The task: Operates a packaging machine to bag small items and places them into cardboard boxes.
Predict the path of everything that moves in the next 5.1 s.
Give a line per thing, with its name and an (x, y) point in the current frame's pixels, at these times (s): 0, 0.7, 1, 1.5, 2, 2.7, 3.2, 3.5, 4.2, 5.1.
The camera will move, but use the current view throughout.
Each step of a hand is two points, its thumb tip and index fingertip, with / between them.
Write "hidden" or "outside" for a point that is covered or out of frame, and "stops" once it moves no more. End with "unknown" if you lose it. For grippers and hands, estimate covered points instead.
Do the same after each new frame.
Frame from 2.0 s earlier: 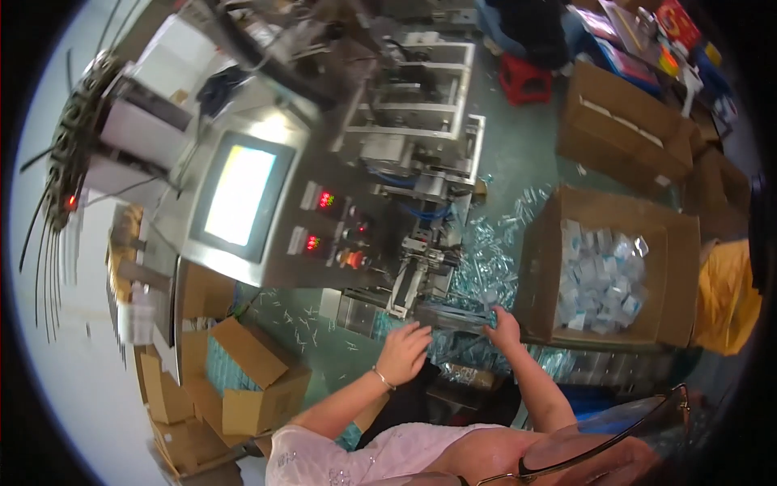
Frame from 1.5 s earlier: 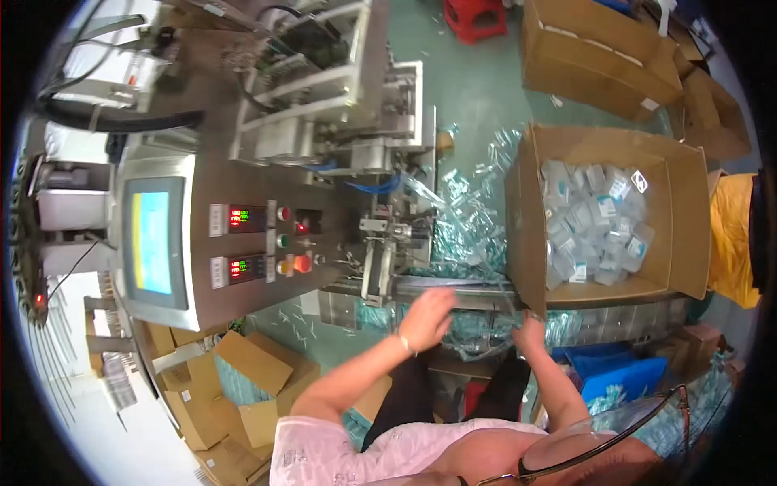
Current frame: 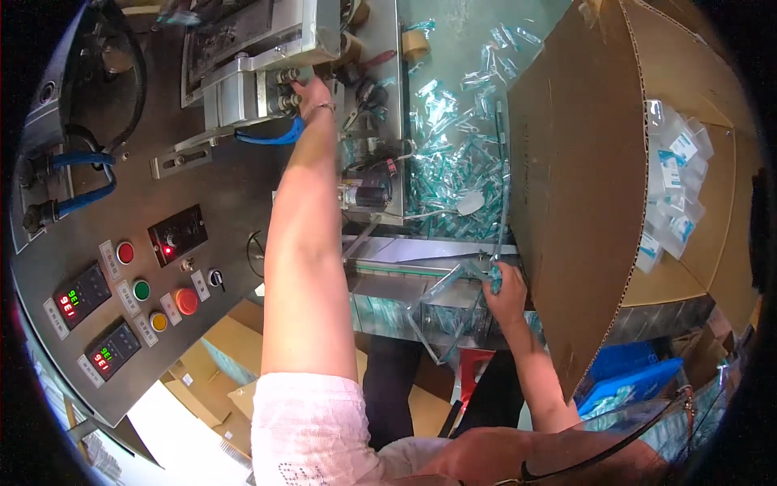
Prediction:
long clear and teal plastic film strip: (490, 275) (495, 267) (493, 282) (486, 312) (475, 314) (468, 397) outside (575, 454) hidden hidden
small teal and clear packet: hidden (414, 312) (381, 348) (354, 367) (352, 363) (458, 403) hidden hidden hidden hidden
left hand: (317, 67)/(302, 79) (408, 303)/(406, 309) (372, 338)/(373, 341) (346, 360)/(342, 358) (343, 358)/(340, 353) (456, 398)/(467, 384) (529, 386)/(529, 377) (547, 443)/(552, 435) (559, 423)/(569, 406) (364, 441)/(363, 442)
right hand: (490, 281)/(500, 264) (495, 271)/(506, 255) (492, 285)/(500, 265) (492, 316)/(486, 301) (482, 317)/(474, 303) (458, 408)/(471, 381) outside/(526, 480) (581, 475)/(609, 434) unknown

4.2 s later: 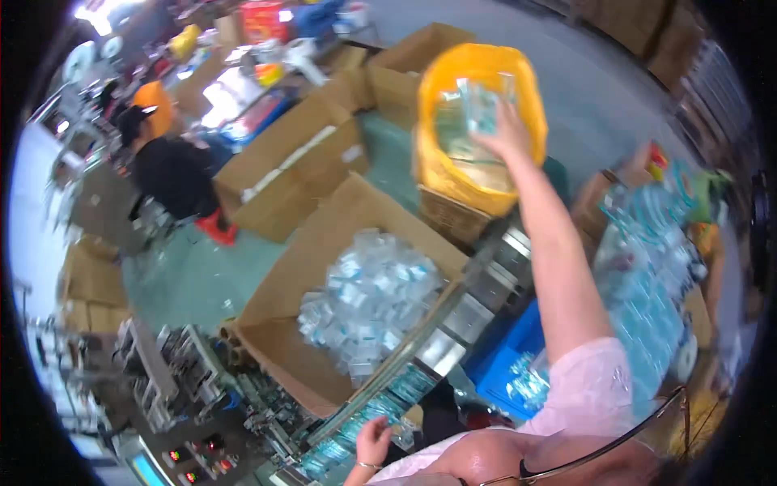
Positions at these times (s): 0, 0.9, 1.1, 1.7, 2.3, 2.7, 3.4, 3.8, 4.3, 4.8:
red plastic stool: (452, 464) (452, 464) (452, 464) (452, 464) (471, 449) (470, 449) (451, 447) stops
left hand: (391, 430)/(386, 420) outside outside outside (473, 466)/(468, 460) (485, 439)/(481, 427) (454, 437)/(449, 432) (395, 474)/(384, 474) outside unknown
right hand: (484, 134)/(505, 97) outside outside (405, 404)/(416, 401) (388, 404)/(387, 390) (409, 385)/(404, 374) (358, 358)/(354, 348) (395, 452)/(389, 453) outside outside

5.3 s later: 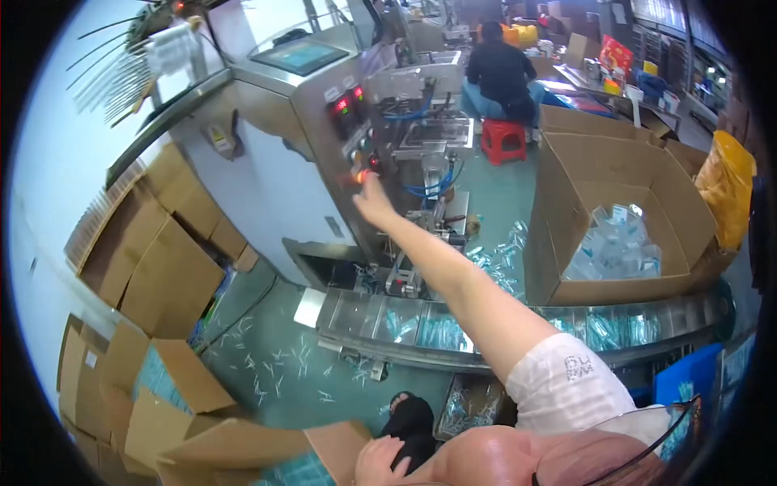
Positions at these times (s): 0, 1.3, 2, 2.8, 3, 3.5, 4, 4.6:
left hand: (401, 459)/(398, 443) (407, 402)/(404, 396) (403, 339)/(387, 323) (256, 347)/(258, 333) (255, 234)/(257, 222) (267, 154)/(256, 166) (266, 140)/(254, 177) (266, 143)/(250, 180)
right hand: (347, 203)/(365, 175) (581, 377)/(580, 368) (586, 380)/(584, 375) (514, 292)/(519, 288) (535, 276)/(532, 287) (506, 171)/(513, 158) (530, 195)/(528, 193) (539, 204)/(537, 206)

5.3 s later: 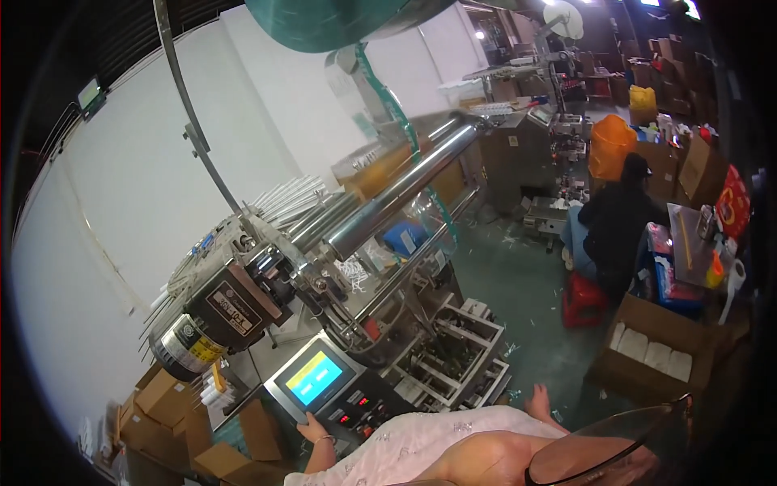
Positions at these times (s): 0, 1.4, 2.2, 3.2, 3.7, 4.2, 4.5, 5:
empty clear and teal pouch: hidden hidden hidden hidden hidden hidden (462, 435) (479, 421)
left hand: (309, 410)/(304, 416) (370, 436)/(338, 435) (357, 427)/(324, 432) (360, 417)/(327, 422) stops
right hand: (527, 400)/(536, 385) (440, 330)/(425, 308) (426, 328)/(416, 307) (465, 439)/(462, 436) (457, 413)/(458, 409) (464, 419)/(461, 417) (473, 438)/(470, 436) (481, 430)/(487, 420)

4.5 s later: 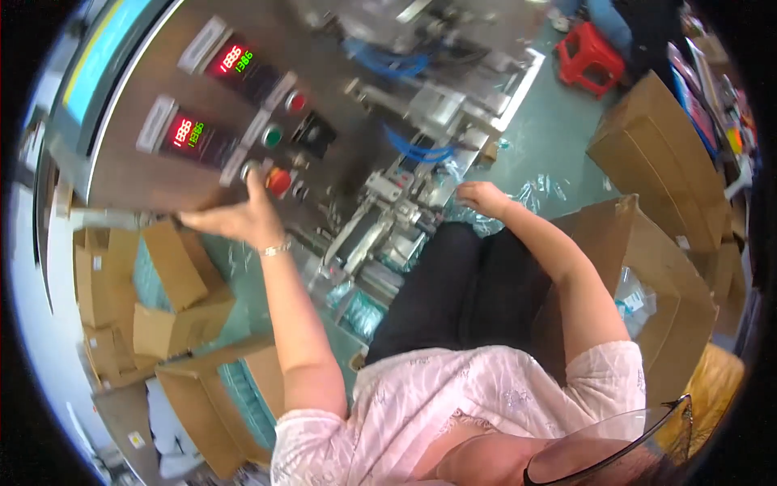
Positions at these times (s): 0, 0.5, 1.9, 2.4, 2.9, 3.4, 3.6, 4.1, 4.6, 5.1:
empty clear and teal pouch: (452, 194) (475, 170) (459, 273) hidden hidden hidden hidden hidden hidden hidden
clear and teal packaging film length: hidden hidden (481, 173) (452, 192) (439, 187) (454, 171) (462, 182) (481, 203) hidden hidden
left hand: (255, 165)/(183, 205) (257, 162)/(180, 201) (450, 279)/(452, 252) (256, 185)/(181, 214) (251, 168)/(180, 209) (251, 170)/(182, 204) (253, 166)/(182, 202) (251, 172)/(182, 208) (248, 165)/(179, 212) (247, 168)/(178, 215)
right hand: (470, 202)/(464, 196) (479, 187)/(488, 170) (503, 193)/(500, 170) (473, 198)/(457, 173) (455, 199)/(449, 189) (468, 205)/(464, 189) (468, 212)/(467, 203) (478, 250)/(479, 232) (468, 172)/(471, 162) (448, 198)/(448, 197)

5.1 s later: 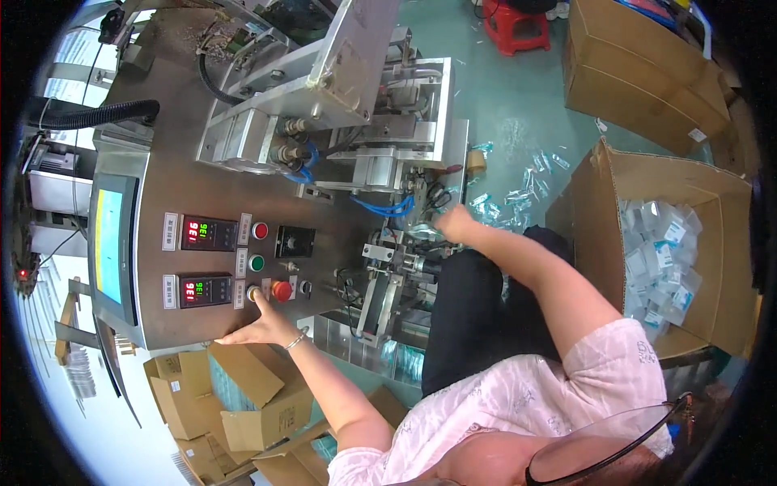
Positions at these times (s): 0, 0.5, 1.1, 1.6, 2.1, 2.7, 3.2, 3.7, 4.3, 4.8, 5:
clear and teal packaging film length: (431, 219) (470, 211) (417, 221) (440, 228) (462, 207) (511, 197) stops
right hand: (448, 230)/(449, 228) (534, 214)/(534, 211) (419, 234)/(425, 223) (453, 239)/(457, 236) (486, 242)/(484, 235) (419, 192)/(437, 157) (428, 174)/(431, 159) (405, 195)/(403, 187) (409, 193)/(405, 183) (391, 194)/(387, 192) (388, 201)/(384, 195)

